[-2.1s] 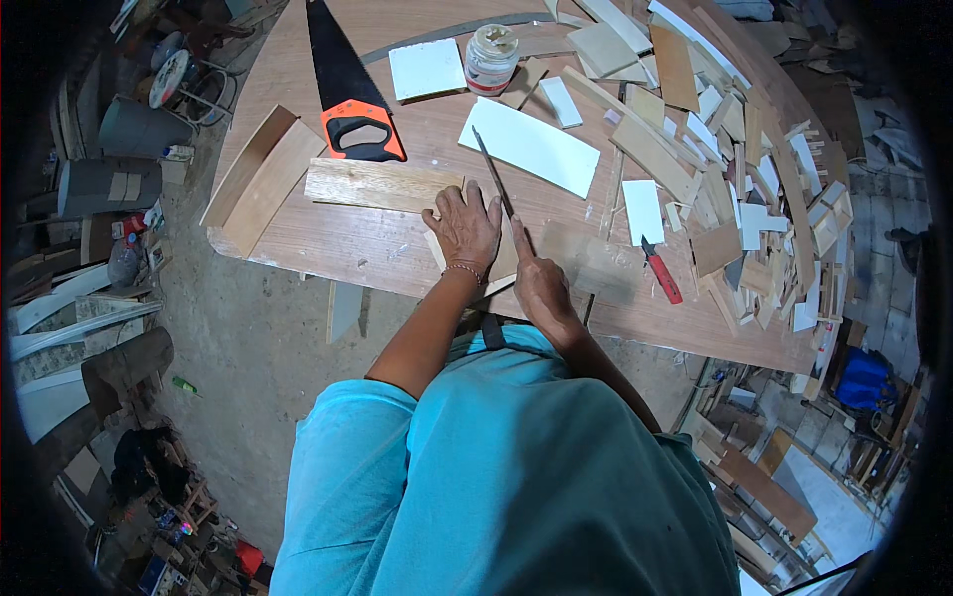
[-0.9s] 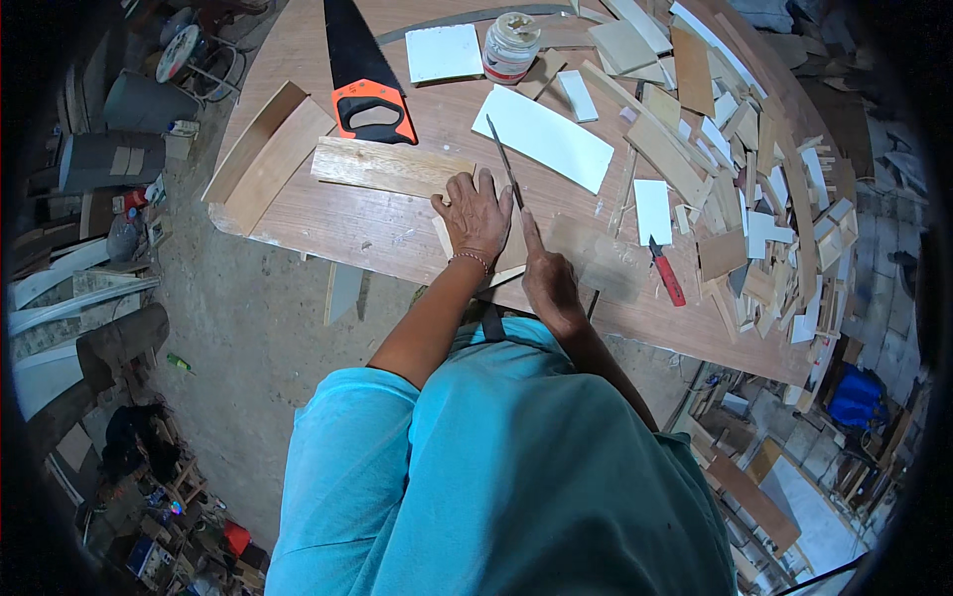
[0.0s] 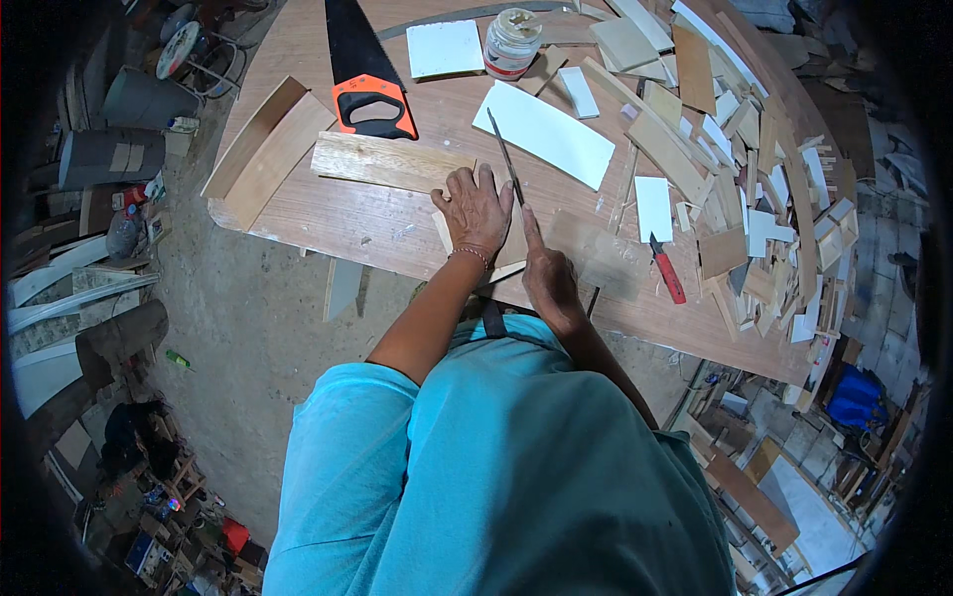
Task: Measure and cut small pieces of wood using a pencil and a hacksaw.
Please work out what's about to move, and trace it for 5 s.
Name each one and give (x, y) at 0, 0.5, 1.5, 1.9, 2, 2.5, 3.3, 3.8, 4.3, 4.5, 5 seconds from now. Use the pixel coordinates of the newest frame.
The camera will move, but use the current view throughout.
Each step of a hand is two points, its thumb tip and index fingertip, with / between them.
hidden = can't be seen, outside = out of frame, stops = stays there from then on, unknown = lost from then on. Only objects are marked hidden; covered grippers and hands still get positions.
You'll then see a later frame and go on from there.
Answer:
thin dark hacksaw blade: (506, 159) (506, 159) (503, 148) (503, 156) (504, 151) (505, 153) (522, 168) (522, 175) (510, 147) (512, 147) (507, 157)
left hand: (508, 187)/(485, 170) (508, 187)/(484, 169) (501, 187)/(484, 171) (500, 186)/(483, 175) (500, 186)/(484, 174) (497, 184)/(481, 173) (503, 183)/(492, 179) (500, 175)/(491, 174) (507, 188)/(497, 189) (495, 184)/(487, 187) (496, 178)/(487, 184)

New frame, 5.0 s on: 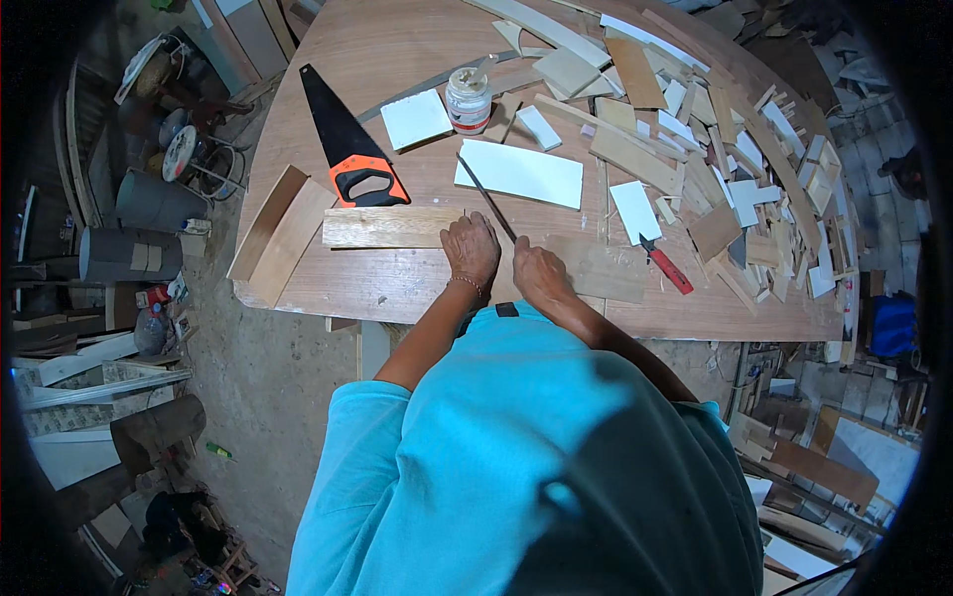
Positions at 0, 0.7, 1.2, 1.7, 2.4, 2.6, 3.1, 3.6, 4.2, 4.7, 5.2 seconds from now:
thin dark hacksaw blade: (488, 200) (488, 200) (484, 203) (487, 210) (492, 217) (486, 213) (489, 209) (491, 213) (494, 216) (484, 209) (494, 222)
right hand: (524, 256)/(527, 256) (516, 251)/(522, 255) (511, 247)/(517, 253) (525, 262)/(523, 252) (528, 271)/(525, 234) (531, 270)/(529, 234) (530, 271)/(519, 233) (520, 268)/(518, 237) (528, 273)/(523, 239) (513, 262)/(508, 231) (541, 285)/(527, 250)

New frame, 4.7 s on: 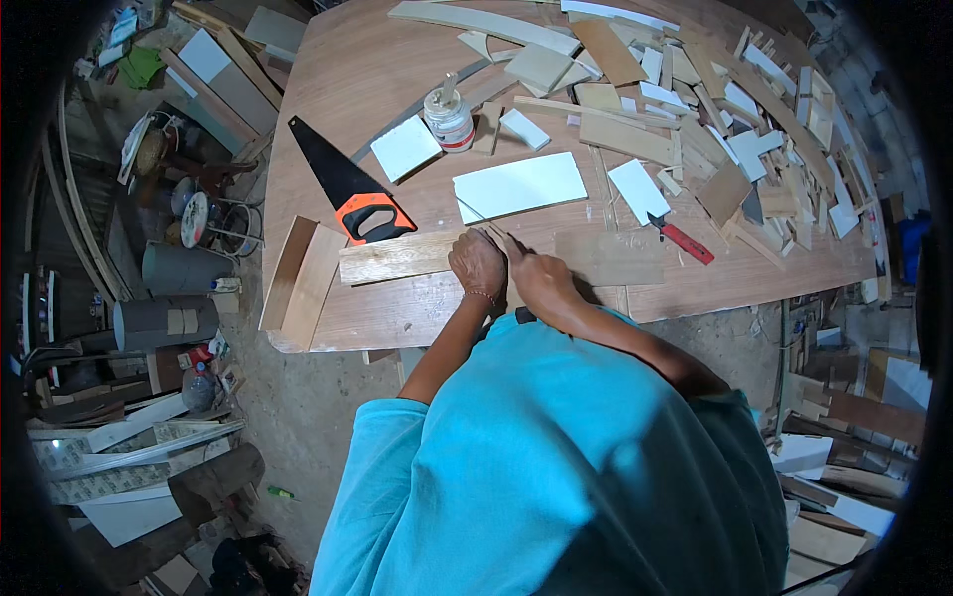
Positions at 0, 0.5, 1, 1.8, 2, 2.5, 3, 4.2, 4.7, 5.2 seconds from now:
thin dark hacksaw blade: (485, 222) (497, 233) (497, 233) (505, 235) (517, 234) (521, 231) (513, 229) (508, 219) (521, 230) (505, 214)
small thin plywood piece: (512, 274) (510, 275) (519, 270) (524, 270) (531, 268) (536, 272) (536, 274) (536, 271) (539, 274) (531, 272)
right hand: (524, 269)/(513, 239) (554, 286)/(535, 253) (557, 285)/(539, 255) (566, 299)/(549, 254) (573, 298)/(560, 254) (573, 297)/(561, 257) (563, 291)/(553, 254) (558, 288)/(545, 252) (570, 290)/(558, 252) (550, 273)/(538, 238)

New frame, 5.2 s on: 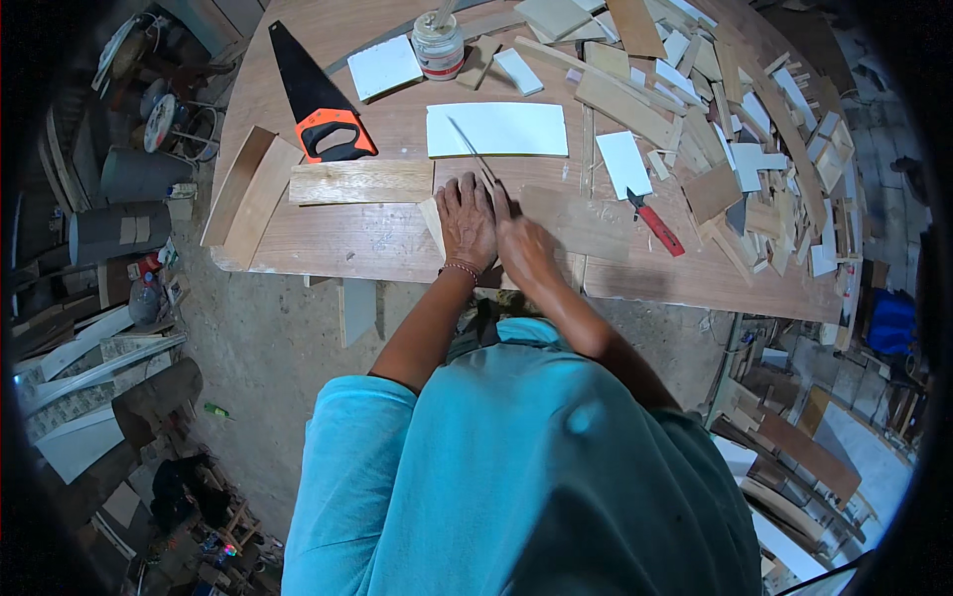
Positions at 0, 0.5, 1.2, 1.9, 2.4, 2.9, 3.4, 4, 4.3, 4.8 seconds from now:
thin dark hacksaw blade: (476, 155) (476, 153) (506, 165) (547, 181) (658, 304) (679, 335) (682, 321) (717, 328) (730, 321) (727, 321)
small thin plywood piece: (491, 221) (493, 223) (493, 222) (514, 214) (637, 276) (685, 306) (690, 299) (691, 300) stops
left hand: (491, 204)/(477, 179) (490, 206)/(478, 184) (485, 205)/(472, 175) (506, 191)/(493, 149) (643, 253)/(646, 223) (685, 293)/(703, 282) (699, 295)/(719, 296) (696, 295)/(711, 299) (697, 304)/(716, 308) (700, 308)/(717, 312)
right hand: (511, 227)/(506, 187) (514, 229)/(506, 187) (526, 253)/(531, 207) (531, 236)/(532, 245) (624, 303)/(618, 309) (671, 320)/(663, 319) (671, 308)/(665, 308) (691, 330)/(698, 333) (689, 317)/(708, 333) (690, 323)/(712, 331)

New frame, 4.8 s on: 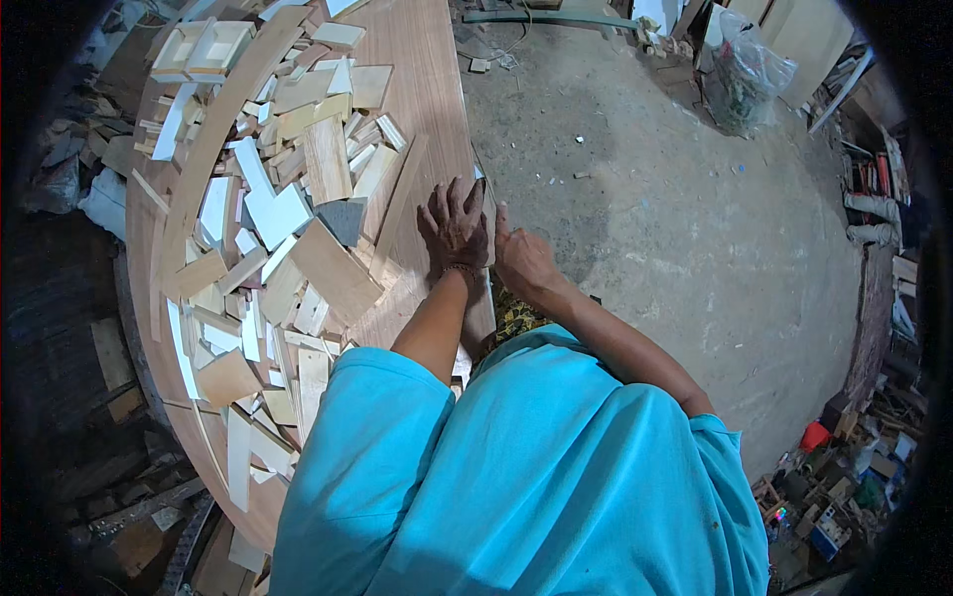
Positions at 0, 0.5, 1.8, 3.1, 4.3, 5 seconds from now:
thin dark hacksaw blade: (485, 179) (484, 181) (482, 178) (491, 172) (489, 150) (499, 187)
left hand: (483, 213)/(479, 181) (479, 211)/(470, 182) (477, 220)/(470, 192) (485, 227)/(481, 196) (493, 196)/(470, 174) (483, 192)/(468, 175)
right hand: (505, 255)/(507, 203) (507, 233)/(509, 199) (495, 224)/(502, 191) (507, 210)/(512, 208) (492, 184)/(498, 216) (495, 227)/(503, 214)

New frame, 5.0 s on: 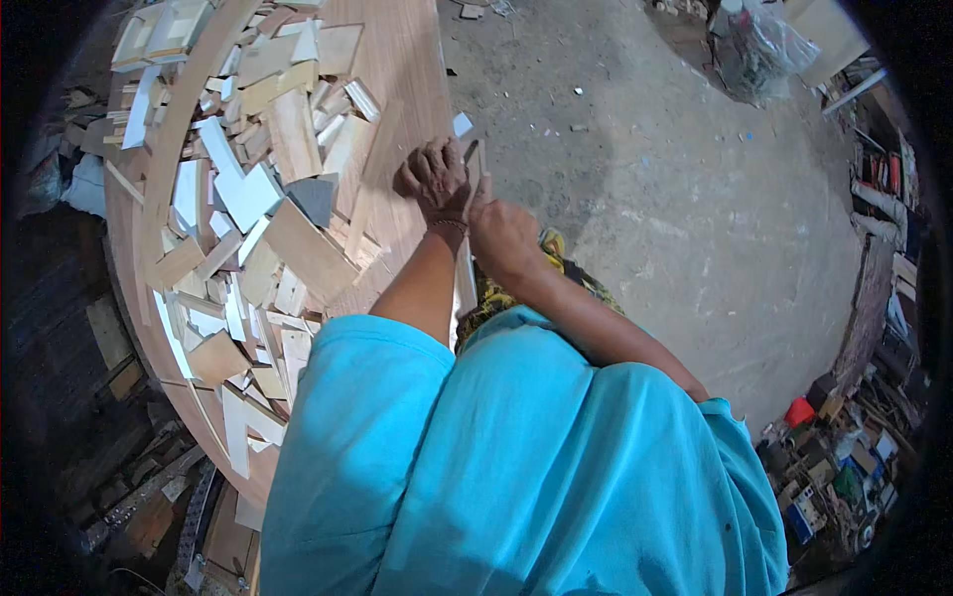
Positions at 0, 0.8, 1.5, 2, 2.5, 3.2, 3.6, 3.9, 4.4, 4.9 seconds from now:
thin dark hacksaw blade: (482, 158) (472, 137) (471, 129) (469, 124) (463, 114) (474, 117) (472, 101) (496, 108) (480, 147) (476, 141)
small thin plywood piece: (466, 180) (452, 167) (453, 174) (451, 170) (449, 173) (459, 176) (464, 179) (470, 183) (458, 176) (456, 174)
left hand: (466, 159)/(450, 141) (458, 149)/(437, 132) (465, 158)/(453, 132) (467, 155)/(457, 128) (464, 154)/(450, 130) (468, 157)/(456, 128) (479, 163)/(472, 128) (492, 175)/(482, 134) (473, 165)/(455, 133) (480, 167)/(462, 130)
right hand: (477, 204)/(486, 187) (478, 187)/(486, 157) (468, 177)/(472, 173) (470, 175)/(478, 156) (467, 189)/(476, 173) (474, 168)/(475, 166) (476, 161)/(482, 148) (484, 166)/(493, 152) (471, 183)/(479, 179) (473, 180)/(478, 180)

